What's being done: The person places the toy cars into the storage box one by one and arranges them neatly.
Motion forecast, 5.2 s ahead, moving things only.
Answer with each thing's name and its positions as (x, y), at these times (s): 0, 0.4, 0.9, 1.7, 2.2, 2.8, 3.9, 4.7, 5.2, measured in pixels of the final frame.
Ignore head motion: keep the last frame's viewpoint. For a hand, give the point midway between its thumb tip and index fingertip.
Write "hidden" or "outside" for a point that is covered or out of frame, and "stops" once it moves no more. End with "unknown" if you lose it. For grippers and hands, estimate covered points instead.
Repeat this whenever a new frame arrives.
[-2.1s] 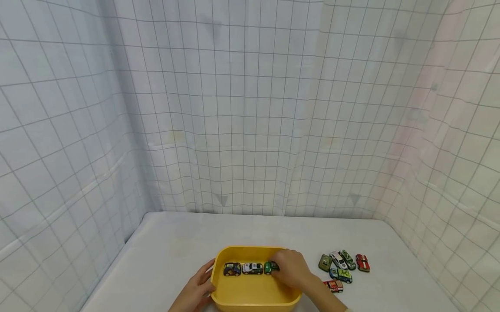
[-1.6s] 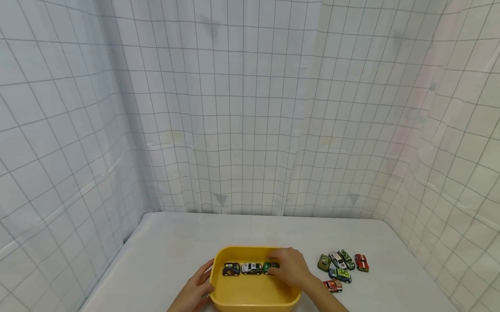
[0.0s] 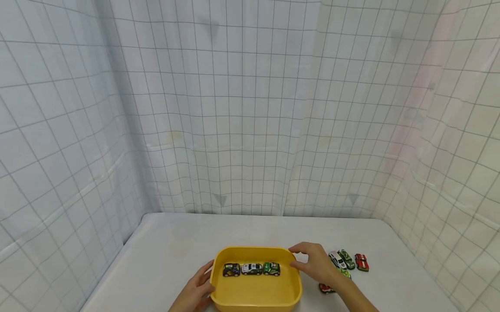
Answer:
short red toy car with white stripe: (362, 263) (362, 263) (362, 263) (362, 263) (362, 263) (361, 260) (365, 259) (348, 249) (330, 247)
right hand: (280, 256) (294, 256) (309, 254) (335, 259) (345, 263) (354, 265) (360, 261) (343, 250) (324, 248)

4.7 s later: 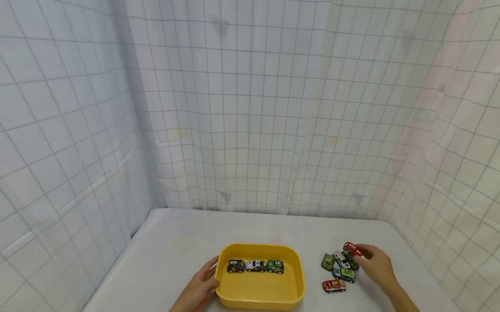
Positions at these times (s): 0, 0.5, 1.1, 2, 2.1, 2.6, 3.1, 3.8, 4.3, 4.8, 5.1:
short red toy car with white stripe: (352, 250) (334, 247) (316, 249) (291, 252) (287, 253) (269, 258) (259, 263) (242, 273) (237, 275) stops
right hand: (347, 250) (328, 248) (310, 249) (284, 253) (280, 253) (263, 258) (252, 264) (236, 274) (232, 276) stops

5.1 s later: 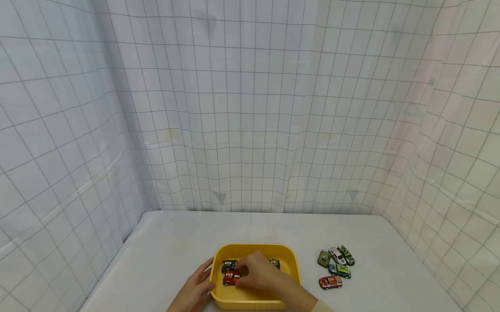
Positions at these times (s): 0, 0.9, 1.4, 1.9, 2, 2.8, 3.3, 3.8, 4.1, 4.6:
right hand: (226, 278) (238, 272) (246, 269) (256, 262) (258, 261) (279, 256) (294, 256) (308, 258) (314, 263) (320, 274)

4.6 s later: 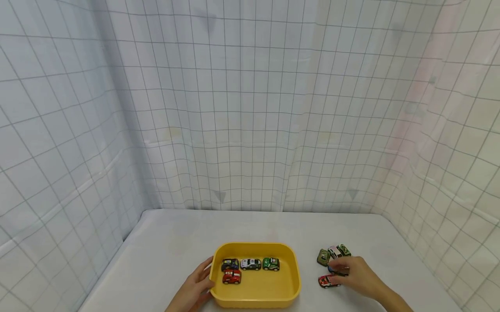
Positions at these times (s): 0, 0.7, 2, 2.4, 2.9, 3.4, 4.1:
long red and orange toy car: (330, 281) (330, 280) (319, 260) (309, 258) (295, 258) (281, 260) (262, 268)
right hand: (320, 273) (319, 281) (307, 260) (298, 259) (284, 259) (269, 261) (251, 269)

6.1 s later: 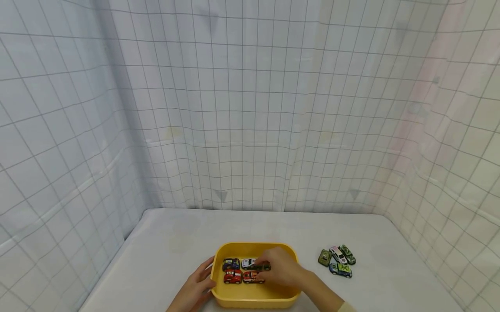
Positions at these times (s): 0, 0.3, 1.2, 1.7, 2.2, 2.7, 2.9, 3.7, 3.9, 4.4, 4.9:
lime green and blue toy car: (341, 270) (341, 270) (341, 270) (341, 270) (341, 270) (341, 270) (341, 270) (340, 269) (340, 269) (339, 262) (329, 255)
right hand: (247, 272) (252, 269) (275, 257) (293, 257) (310, 260) (321, 263) (326, 266) (330, 269) (331, 270) (328, 264) (319, 256)

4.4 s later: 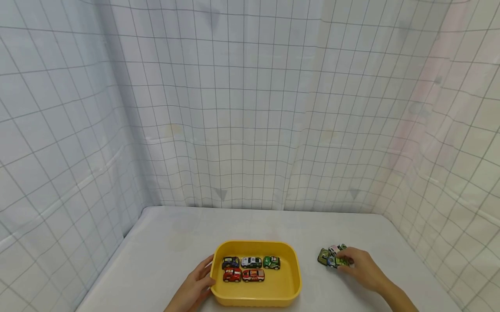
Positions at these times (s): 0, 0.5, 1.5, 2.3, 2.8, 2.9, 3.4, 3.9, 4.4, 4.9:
lime green and blue toy car: (338, 262) (329, 255) (309, 252) (283, 257) (274, 263) (275, 267) (275, 272) stops
right hand: (327, 263) (318, 255) (298, 253) (272, 258) (265, 266) (265, 268) (264, 273) (263, 274) (263, 273) (263, 268)

